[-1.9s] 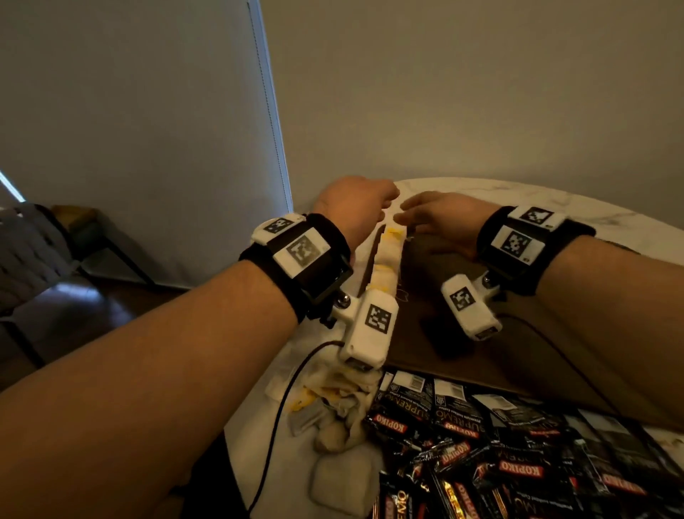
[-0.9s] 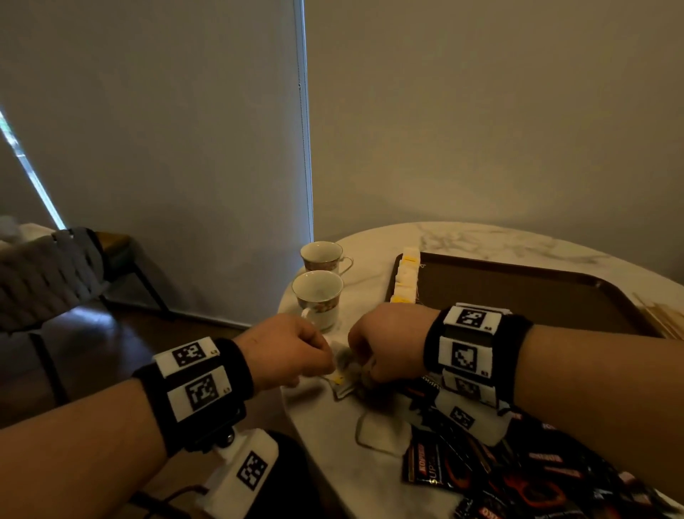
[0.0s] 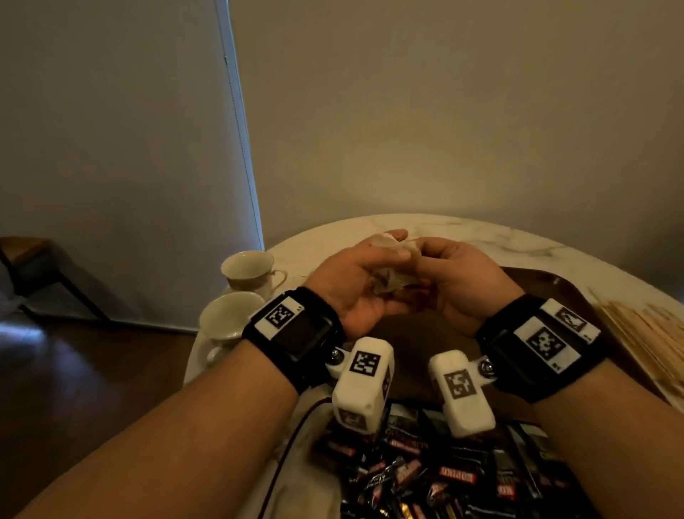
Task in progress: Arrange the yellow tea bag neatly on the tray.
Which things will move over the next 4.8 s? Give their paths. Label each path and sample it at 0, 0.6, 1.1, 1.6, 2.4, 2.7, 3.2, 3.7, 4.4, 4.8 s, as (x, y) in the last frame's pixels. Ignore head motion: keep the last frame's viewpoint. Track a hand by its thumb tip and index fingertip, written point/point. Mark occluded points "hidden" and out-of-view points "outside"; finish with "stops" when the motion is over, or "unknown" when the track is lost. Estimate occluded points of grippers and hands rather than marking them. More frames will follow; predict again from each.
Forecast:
bunch of tea bags: (391, 264) (386, 272) (382, 270) (371, 266) (346, 258) (370, 255) (319, 234) (356, 241) (315, 239) (322, 270)
white tea bag with string: hidden hidden hidden (415, 255) (446, 233) (408, 267) (361, 245) (394, 264) (360, 322) (340, 355)
left hand: (409, 259)/(417, 245) (393, 254)/(397, 260) (402, 261)/(405, 258) (398, 265)/(392, 260) (361, 235)/(360, 243) (404, 257)/(397, 252) (345, 231)/(336, 226) (382, 245)/(375, 237) (325, 256)/(325, 239) (322, 291)/(331, 277)
right hand: (399, 260)/(391, 256) (418, 261)/(415, 255) (414, 268)/(412, 259) (425, 249)/(422, 246) (446, 225)/(439, 227) (406, 257)/(397, 260) (409, 286)/(400, 284) (411, 259)/(403, 259) (345, 346)/(345, 341) (349, 345)/(343, 346)

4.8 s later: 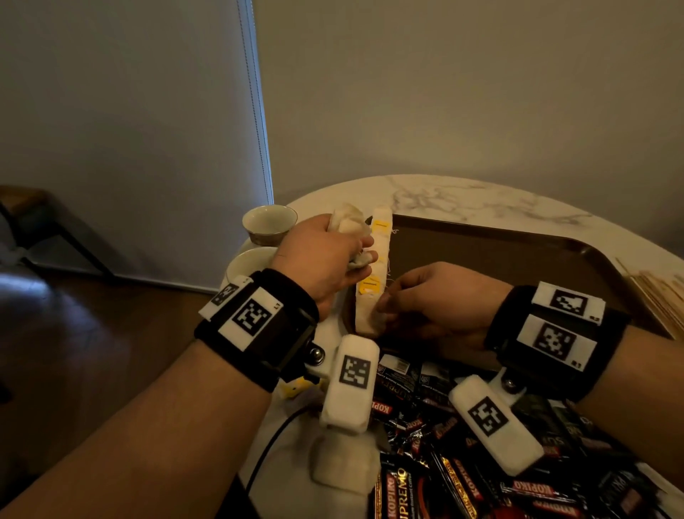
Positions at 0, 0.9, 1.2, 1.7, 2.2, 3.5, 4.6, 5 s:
bunch of tea bags: (349, 228) (352, 246) (360, 247) (382, 218) (419, 228) (401, 197) (394, 197) (357, 192)
white tea bag: hidden hidden hidden hidden hidden (436, 207) (421, 213) (409, 199)
left hand: (355, 249)/(367, 234) (355, 265)/(366, 261) (364, 267)/(373, 264) (388, 235)/(396, 226) (431, 208)/(431, 212) (426, 209)/(423, 203) (408, 207)/(411, 203) (368, 197)/(376, 189)
right hand: (381, 305)/(374, 305) (396, 305)/(387, 305) (394, 310)/(382, 309) (418, 223)/(411, 228) (439, 209)/(443, 209) (439, 207)/(441, 209) (428, 227)/(426, 222) (412, 210)/(417, 206)

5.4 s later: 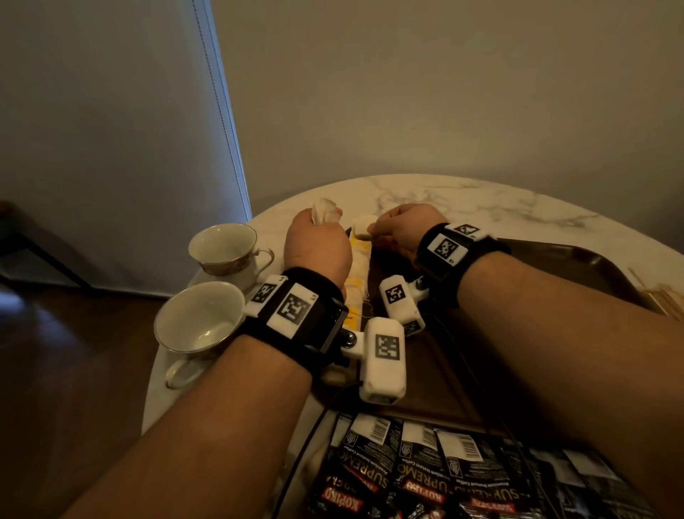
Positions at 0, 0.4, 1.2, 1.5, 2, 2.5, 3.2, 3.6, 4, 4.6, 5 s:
bunch of tea bags: (326, 212) (329, 216) (372, 219) (368, 213) (352, 206) (359, 212) (331, 215) (325, 210) (329, 211) hidden hidden
yellow-tagged tea bag: hidden hidden hidden (389, 229) (405, 231) (384, 222) (382, 213) (360, 234) stops
white tea bag: hidden hidden hidden hidden hidden hidden hidden hidden hidden (368, 232) (388, 220)
left hand: (328, 225)/(340, 210) (338, 232)/(335, 216) (390, 222)/(387, 217) (374, 213)/(380, 216) (354, 207)/(365, 205) (374, 219)/(378, 212) (336, 208)/(345, 210) (332, 213)/(341, 213) (335, 216)/(344, 214) (374, 219)/(373, 216) (387, 217)/(380, 223)
right hand: (367, 232)/(374, 226) (379, 227)/(380, 225) (382, 217)/(382, 220) (395, 213)/(392, 217) (404, 202)/(403, 215) (389, 215)/(391, 201) (392, 224)/(400, 213) (370, 240)/(369, 237) (374, 233)/(376, 229) (384, 209)/(378, 218) (392, 218)/(388, 219)

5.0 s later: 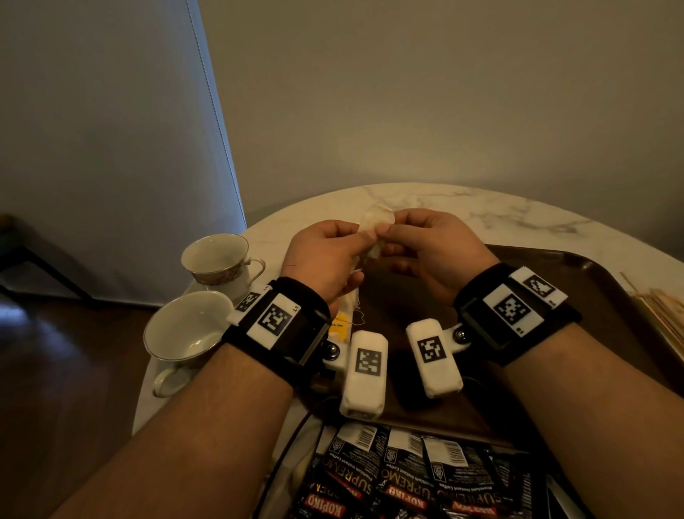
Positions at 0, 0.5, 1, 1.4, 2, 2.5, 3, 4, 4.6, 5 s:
white tea bag: (375, 228) (381, 222) (348, 254) (348, 256) (349, 255) hidden hidden hidden hidden hidden
yellow-tagged tea bag: hidden hidden hidden hidden hidden (364, 239) (373, 215) (352, 260) (347, 268) (346, 268)
left hand: (375, 226)/(368, 232) (320, 243)/(330, 219) (309, 250)/(325, 216) (315, 252)/(334, 225) (315, 254)/(333, 216) (331, 183)/(379, 205) (364, 209)/(368, 208) (327, 196)/(326, 203) (349, 202)/(344, 221) (340, 213)/(339, 225)
right hand: (380, 226)/(377, 228) (389, 228)/(401, 212) (357, 260)/(364, 245) (358, 260)/(358, 258) (365, 246)/(355, 242) (362, 265)/(363, 246) (381, 225)/(370, 216) (364, 272)/(365, 263) (367, 268)/(362, 265) (372, 270)/(362, 277)

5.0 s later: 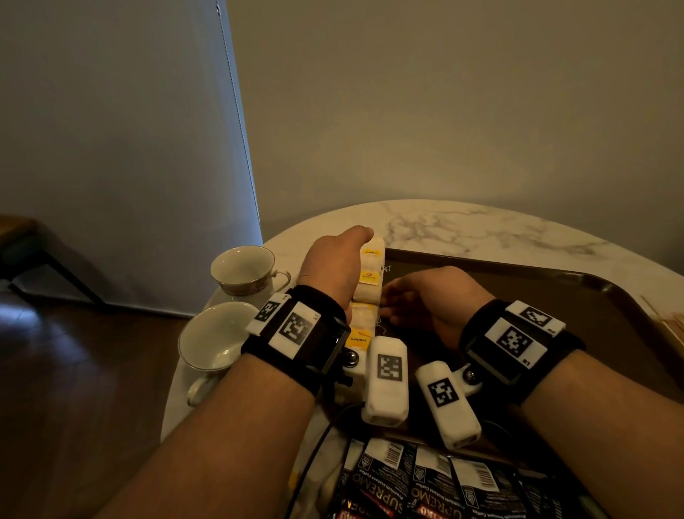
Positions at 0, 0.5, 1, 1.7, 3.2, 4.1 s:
yellow-tagged tea bag: hidden hidden hidden outside (350, 470) (422, 297)
small bunch of tea bags: hidden hidden hidden (278, 494) (299, 483) (368, 298)
left hand: (366, 230)/(363, 241) (364, 234)/(364, 244) (382, 221)/(371, 236) (353, 212)/(362, 212) (288, 511)/(293, 450) (365, 307)/(375, 286)
right hand: (394, 286)/(384, 292) (400, 293)/(386, 298) (404, 267)/(387, 269) (399, 279)/(386, 271) (331, 454)/(330, 442) (431, 307)/(432, 256)

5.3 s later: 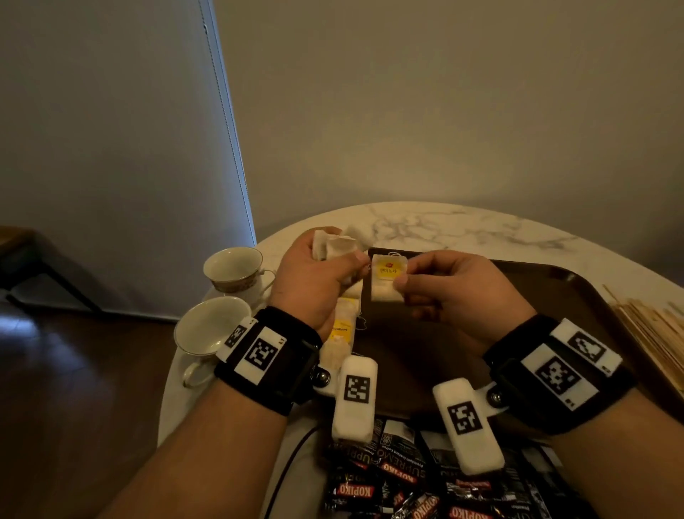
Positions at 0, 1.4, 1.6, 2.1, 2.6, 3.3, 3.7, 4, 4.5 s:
yellow-tagged tea bag: (388, 277) (345, 298) (347, 300) (347, 300) (347, 300) (347, 300) (347, 300) (347, 300) hidden
small bunch of tea bags: (338, 248) (316, 260) (319, 257) (342, 267) (337, 251) (320, 247) (325, 247) (336, 248) (300, 255)
yellow-tagged tea bag: hidden hidden hidden (379, 262) (382, 252) (397, 256) (398, 256) (377, 265) (352, 306)
left hand: (365, 261)/(350, 244) (326, 275)/(330, 256) (326, 268)/(327, 249) (351, 273)/(355, 252) (367, 245)/(351, 236) (351, 249)/(341, 245) (357, 247)/(347, 245) (369, 258)/(355, 243) (312, 268)/(315, 249)
right hand: (397, 281)/(399, 272) (364, 287)/(356, 288) (376, 270)/(366, 270) (389, 267)/(389, 258) (388, 266)/(382, 255) (407, 240)/(402, 240) (406, 242)/(397, 240) (384, 257)/(377, 256) (367, 317)/(367, 310)

